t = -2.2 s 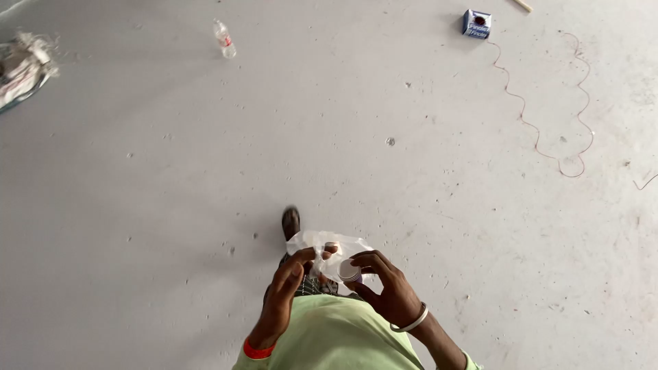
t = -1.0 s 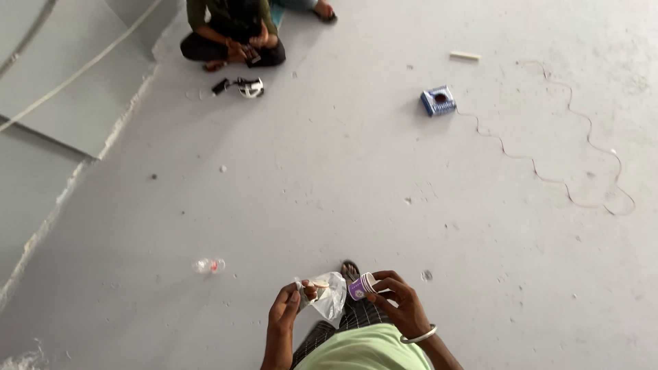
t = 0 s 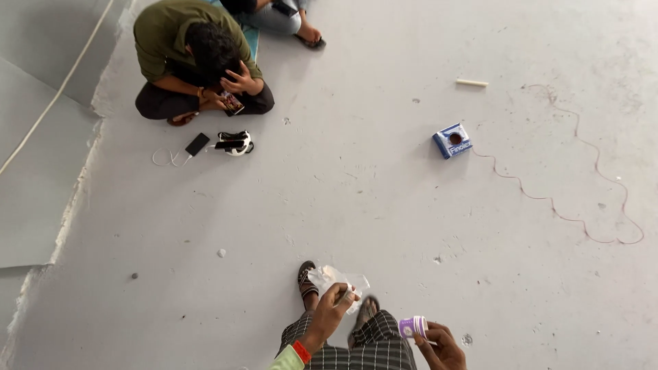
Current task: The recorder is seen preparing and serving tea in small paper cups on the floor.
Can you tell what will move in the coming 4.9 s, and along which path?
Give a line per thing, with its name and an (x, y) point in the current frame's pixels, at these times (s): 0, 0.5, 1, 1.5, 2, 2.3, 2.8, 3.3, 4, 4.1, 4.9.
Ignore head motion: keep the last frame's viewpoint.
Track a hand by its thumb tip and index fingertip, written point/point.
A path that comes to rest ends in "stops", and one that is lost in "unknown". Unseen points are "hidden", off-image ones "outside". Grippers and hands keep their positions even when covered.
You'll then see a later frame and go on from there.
clear plastic bag: (337, 283) (330, 197) (347, 182) (340, 192) (346, 186) stops
small purple paper cup: hidden hidden hidden hidden hidden hidden hidden hidden (376, 217) (386, 214) (404, 233)
small purple paper cup: (412, 327) (394, 268) (394, 245) (383, 241) (375, 235) (367, 231) (362, 225) (360, 216) stops
left hand: (352, 294)/(354, 291) (321, 200)/(324, 204) (336, 187)/(339, 189) (328, 195)/(324, 195) (379, 221)/(378, 226) (373, 217)/(376, 224) (373, 217)/(374, 222) (367, 206)/(369, 211) (372, 209)/(373, 213) (371, 207)/(372, 211) (370, 202)/(372, 210)
right hand: (417, 335)/(417, 337) (396, 265)/(397, 269) (393, 244)/(395, 244) (386, 240)/(387, 241) (378, 236)/(382, 237) (379, 232)/(381, 233) (384, 228)/(385, 228) (384, 230)/(393, 225) (375, 221)/(381, 210) (384, 221)/(390, 211) (397, 225)/(403, 220)

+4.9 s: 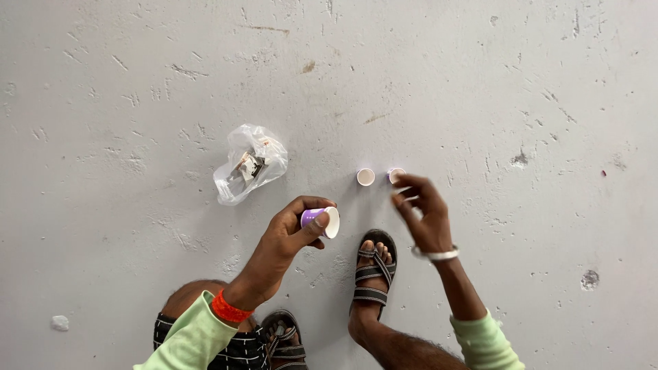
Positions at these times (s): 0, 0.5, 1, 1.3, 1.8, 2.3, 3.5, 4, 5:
small purple paper cup: hidden (344, 239) (349, 238) (390, 162) (391, 150) stops
small purple paper cup: (320, 222) (326, 237) (326, 234) (316, 216) (329, 217) (365, 146) (352, 157) stops
left hand: (322, 215)/(333, 211) (338, 232)/(342, 228) (335, 232)/(342, 230) (311, 211)/(325, 199) (322, 221)/(321, 206) (369, 157)/(361, 137) (240, 202)/(232, 210) (236, 200)/(234, 200) (246, 199)/(241, 204)
right hand: (394, 201)/(400, 179) (340, 264)/(344, 221) (349, 263)/(356, 225) (388, 174)/(401, 151) (387, 158)/(404, 138) (431, 205)/(437, 198) (271, 171)/(250, 171) (262, 146)/(259, 131) (274, 197)/(266, 167)

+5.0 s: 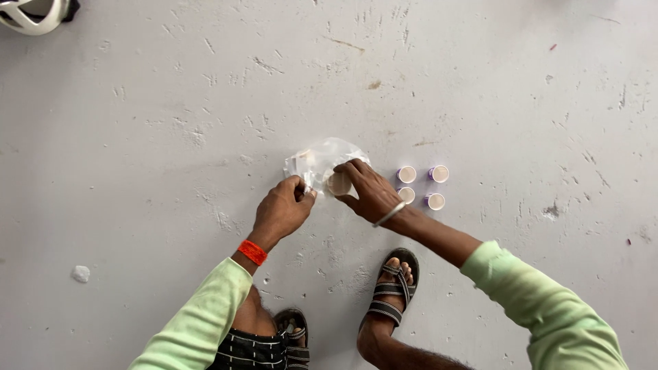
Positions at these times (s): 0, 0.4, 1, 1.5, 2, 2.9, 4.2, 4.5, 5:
clear plastic bag: (324, 164) (347, 167) (368, 178) stops
larger paper cup of tea: (338, 183) (394, 238) (445, 273) (430, 280) (424, 277) (416, 274) (422, 270) (422, 275) (423, 278)
white paper napkin: (333, 182) (387, 234) (438, 263) (429, 272) (425, 267) (423, 270) (427, 265) (426, 271) (426, 274)
left hand: (315, 194)/(305, 198) (336, 187)/(318, 172) (444, 274)/(435, 251) (431, 281)/(426, 255) (422, 277)/(412, 255) (416, 272)/(410, 251) (422, 268)/(418, 252) (421, 272)/(417, 253) (423, 275)/(415, 255)
right hand: (337, 198)/(338, 169) (390, 259)/(397, 222) (428, 295)/(459, 255) (451, 281)/(442, 275) (456, 274)/(452, 273) (425, 312)/(437, 303) (436, 290)/(443, 263) (418, 297)/(434, 258) (409, 298)/(430, 260)

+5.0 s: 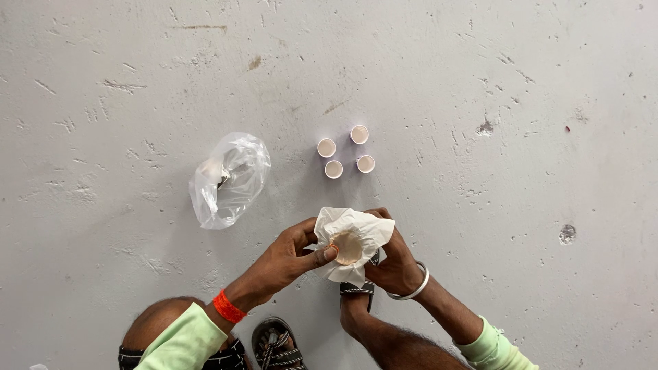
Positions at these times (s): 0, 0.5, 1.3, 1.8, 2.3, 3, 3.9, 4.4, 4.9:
larger paper cup of tea: (347, 249) (349, 250) (345, 245) (349, 244) (349, 226) (355, 205) stops
white paper napkin: (351, 243) (352, 242) (350, 238) (349, 239) (319, 196) (290, 197) (286, 204) (290, 207) (298, 204)
left hand: (335, 252)/(340, 225) (335, 251)/(342, 228) (325, 240)/(326, 232) (329, 252)/(323, 244) (303, 239)/(294, 228) (284, 220)/(279, 214) (281, 228)/(283, 227) (283, 222)/(282, 216) (289, 221)/(284, 212)
right hand: (345, 271)/(350, 227) (348, 262)/(353, 227) (342, 256)/(349, 225) (339, 253)/(348, 222) (333, 243)/(347, 210) (342, 217)/(357, 196) (358, 239)/(381, 214) (371, 256)/(387, 238) (353, 256)/(358, 246)

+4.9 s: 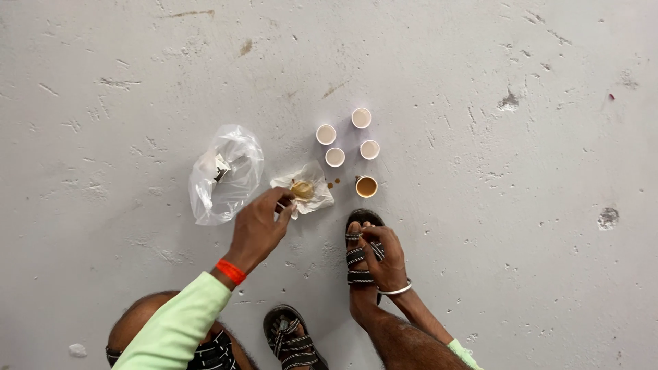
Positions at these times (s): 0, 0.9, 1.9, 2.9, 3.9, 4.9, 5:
small purple paper cup: (334, 157) (334, 157) (336, 156) (358, 178) stops
larger paper cup of tea: (366, 187) (366, 187) (368, 183) (375, 175) (369, 176) stops
white paper napkin: (302, 190) (297, 177) stops
left hand: (294, 207)/(289, 199) (287, 207)/(281, 199) (339, 172)/(327, 151) (356, 190)/(353, 168) (359, 194)/(357, 169) stops
right hand: (362, 241)/(367, 231) (363, 201)/(375, 168) (363, 203)/(373, 178) (370, 198)/(380, 171) (367, 198)/(375, 171) stops

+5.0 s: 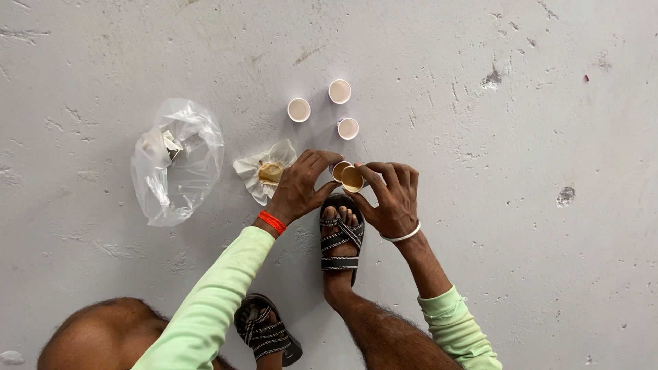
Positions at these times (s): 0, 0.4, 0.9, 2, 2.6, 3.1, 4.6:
small purple paper cup: (341, 172) (342, 171) (346, 172) (102, 48) outside (11, 86) outside
larger paper cup of tea: (352, 179) (358, 179) (370, 174) (370, 185) (374, 186) (364, 185) (90, 42)
left hand: (341, 186)/(341, 158) (342, 186)/(340, 158) (345, 186)/(344, 157) (146, 67)/(92, 24) (26, 83)/outside (50, 93)/(1, 80) outside/(126, 354)
right hand: (347, 195)/(358, 166) (349, 194)/(365, 165) (359, 190)/(379, 164) (363, 201)/(380, 173) (369, 205)/(383, 175) (359, 204)/(373, 173) (116, 75)/(71, 8)

